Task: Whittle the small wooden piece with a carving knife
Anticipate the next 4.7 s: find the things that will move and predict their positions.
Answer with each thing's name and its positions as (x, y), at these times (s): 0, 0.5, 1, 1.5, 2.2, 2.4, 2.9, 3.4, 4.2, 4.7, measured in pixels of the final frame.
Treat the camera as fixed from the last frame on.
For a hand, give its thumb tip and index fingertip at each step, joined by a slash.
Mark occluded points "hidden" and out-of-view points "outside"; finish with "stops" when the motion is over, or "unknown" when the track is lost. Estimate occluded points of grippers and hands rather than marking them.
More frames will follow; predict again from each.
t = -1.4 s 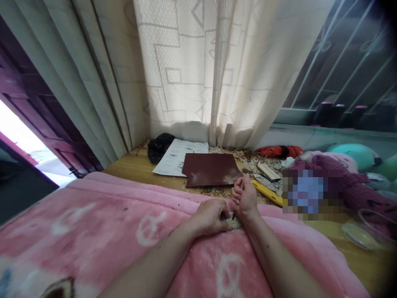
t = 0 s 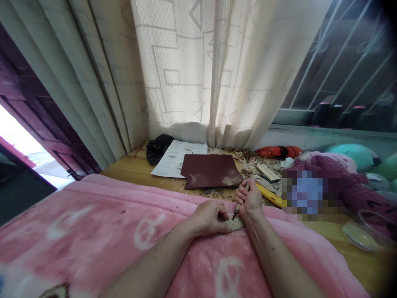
right hand: (254, 176)/(245, 184) (255, 177)/(247, 186) (256, 177)/(247, 186) (256, 177)/(248, 186) (257, 178)/(248, 186) (256, 177)/(248, 186) (255, 178)/(246, 187) (249, 176)/(242, 188) (240, 174)/(234, 185) (246, 176)/(240, 186)

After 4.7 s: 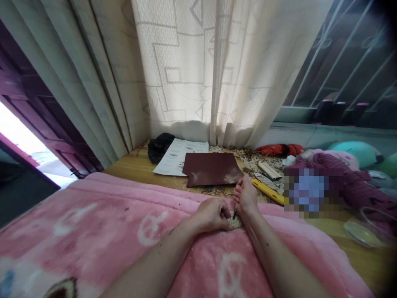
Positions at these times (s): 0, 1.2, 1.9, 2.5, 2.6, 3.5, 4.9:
right hand: (248, 173)/(241, 183) (248, 170)/(244, 181) (252, 171)/(248, 181) (253, 172)/(247, 182) (254, 172)/(247, 182) (257, 172)/(250, 182) (253, 176)/(245, 186)

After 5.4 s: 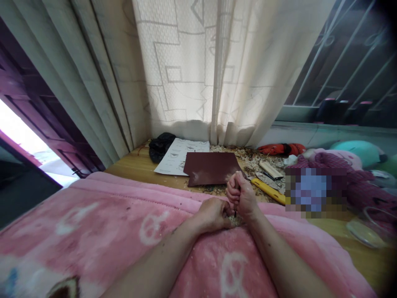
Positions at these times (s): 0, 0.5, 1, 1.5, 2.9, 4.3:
small carving knife: (236, 199) (240, 200) (242, 201) (245, 203) (242, 201) (241, 199)
right hand: (238, 173)/(235, 186) (251, 173)/(244, 184) (258, 176)/(248, 185) (261, 179)/(252, 187) (256, 175)/(248, 185) (249, 170)/(244, 179)

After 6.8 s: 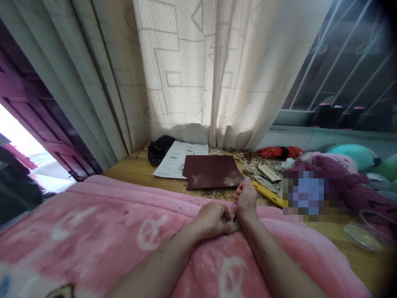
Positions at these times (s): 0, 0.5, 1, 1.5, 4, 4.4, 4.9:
right hand: (247, 177)/(242, 188) (239, 175)/(237, 186) (252, 174)/(245, 185) (253, 175)/(245, 186) (241, 175)/(236, 184) (237, 174)/(233, 185) (232, 175)/(230, 185)

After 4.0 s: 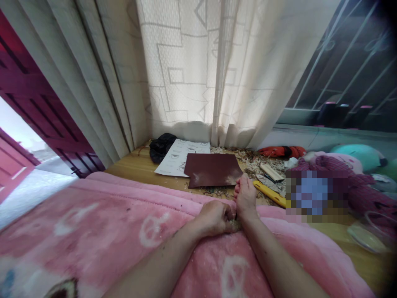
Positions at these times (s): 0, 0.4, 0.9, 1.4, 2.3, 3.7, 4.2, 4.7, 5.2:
right hand: (244, 174)/(238, 183) (240, 173)/(236, 183) (234, 173)/(232, 184) (234, 174)/(233, 184) (255, 175)/(247, 184) (245, 177)/(241, 188) (249, 174)/(242, 186) (242, 173)/(238, 184) (239, 175)/(236, 185)

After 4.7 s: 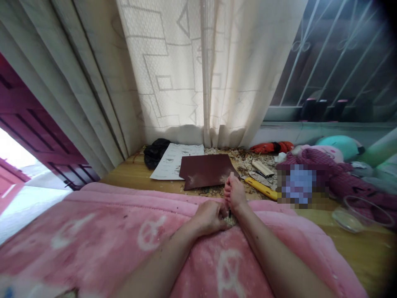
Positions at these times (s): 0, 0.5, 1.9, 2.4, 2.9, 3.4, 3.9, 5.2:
small carving knife: (230, 200) (229, 201) (238, 195) (237, 198) (240, 197) (238, 197) (238, 197) (234, 198)
left hand: (229, 227)/(225, 220) (228, 226)/(225, 221) (226, 227)/(228, 215) (230, 223)/(232, 214) (231, 214)/(230, 216) (227, 216)/(228, 217) (229, 224)/(226, 217) (227, 229)/(225, 217)
right hand: (232, 172)/(229, 183) (230, 173)/(228, 184) (241, 170)/(240, 177) (240, 173)/(240, 180) (245, 172)/(242, 180) (246, 173)/(242, 180) (248, 171)/(242, 181) (245, 172)/(238, 181)

